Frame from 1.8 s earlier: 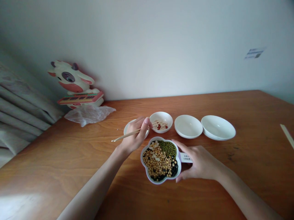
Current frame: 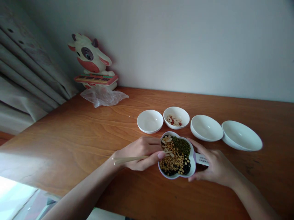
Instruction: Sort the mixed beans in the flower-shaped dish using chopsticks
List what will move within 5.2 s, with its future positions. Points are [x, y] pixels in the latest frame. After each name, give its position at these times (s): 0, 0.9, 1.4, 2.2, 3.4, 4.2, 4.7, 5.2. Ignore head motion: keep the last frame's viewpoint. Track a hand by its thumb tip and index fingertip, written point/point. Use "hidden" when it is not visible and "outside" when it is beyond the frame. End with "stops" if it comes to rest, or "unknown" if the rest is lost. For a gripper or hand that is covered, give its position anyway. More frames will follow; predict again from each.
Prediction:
pair of wooden chopsticks: [142, 158] [145, 175] [146, 168] [147, 170] [144, 165] [146, 159] [147, 162] [141, 153]
left hand: [165, 156]/[159, 164] [170, 170]/[170, 170] [168, 159]/[168, 168] [169, 164]/[168, 167] [163, 156]/[166, 165] [164, 149]/[164, 163] [166, 160]/[165, 166] [156, 147]/[162, 156]

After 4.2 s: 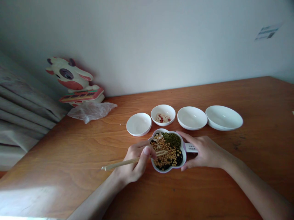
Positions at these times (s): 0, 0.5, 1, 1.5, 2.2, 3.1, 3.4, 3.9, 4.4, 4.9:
pair of wooden chopsticks: [135, 161] [136, 164] [130, 157] [134, 122] [129, 148] [132, 153] [133, 154] [134, 156] [133, 155] [129, 143]
left hand: [149, 148]/[155, 161] [151, 157]/[156, 163] [141, 147]/[152, 155] [142, 109]/[151, 122] [141, 140]/[149, 144] [146, 146]/[151, 149] [148, 148]/[152, 150] [149, 149]/[153, 151] [146, 146]/[153, 149] [134, 130]/[149, 139]

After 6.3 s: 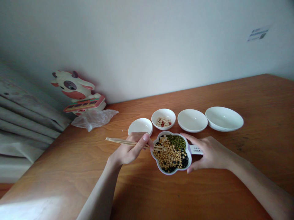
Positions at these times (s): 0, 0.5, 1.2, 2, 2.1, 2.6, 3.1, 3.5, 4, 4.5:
pair of wooden chopsticks: [135, 144] [135, 144] [135, 145] [139, 150] [139, 150] [137, 150] [137, 151] [137, 149] [139, 149] [138, 146]
left hand: [148, 135]/[152, 150] [148, 136]/[153, 151] [150, 137]/[153, 155] [154, 145]/[154, 157] [154, 145]/[154, 157] [153, 143]/[155, 158] [152, 145]/[154, 157] [152, 143]/[156, 156] [153, 143]/[156, 156] [151, 142]/[154, 154]

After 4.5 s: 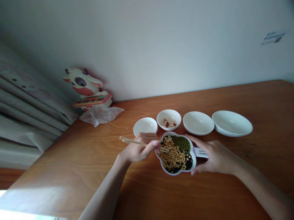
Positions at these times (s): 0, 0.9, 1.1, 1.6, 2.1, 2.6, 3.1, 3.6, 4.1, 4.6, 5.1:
pair of wooden chopsticks: [144, 144] [152, 119] [153, 119] [162, 134] [164, 136] [165, 138] [166, 139] [166, 140] [169, 144] [167, 143] [166, 141]
left hand: [157, 141]/[159, 153] [164, 110]/[166, 122] [164, 110]/[167, 122] [181, 136]/[171, 156] [183, 139]/[172, 157] [186, 143]/[169, 157] [186, 147]/[170, 157] [188, 151]/[168, 159] [190, 153]/[172, 159] [188, 155]/[163, 156] [185, 151]/[163, 156]

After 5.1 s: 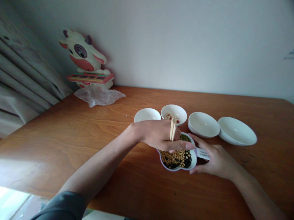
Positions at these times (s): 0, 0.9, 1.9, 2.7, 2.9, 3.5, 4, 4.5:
pair of wooden chopsticks: [172, 136] [172, 137] [173, 134] [155, 107] [154, 107] [142, 150] [136, 145] [139, 146]
left hand: [194, 151]/[166, 152] [195, 152]/[166, 151] [195, 146]/[169, 147] [175, 104]/[170, 120] [177, 103]/[170, 120] [157, 142]/[159, 150] [149, 138]/[153, 152] [155, 138]/[156, 151]

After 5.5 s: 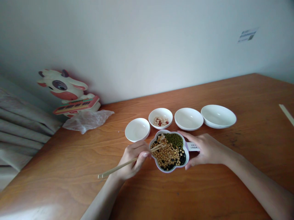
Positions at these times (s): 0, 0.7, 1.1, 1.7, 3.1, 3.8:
pair of wooden chopsticks: [132, 161] [136, 132] [132, 148] [133, 149] [133, 142] [136, 146]
left hand: [147, 152]/[150, 159] [146, 119]/[151, 128] [146, 137]/[149, 149] [148, 139]/[150, 153] [143, 128]/[150, 133] [149, 136]/[154, 151]

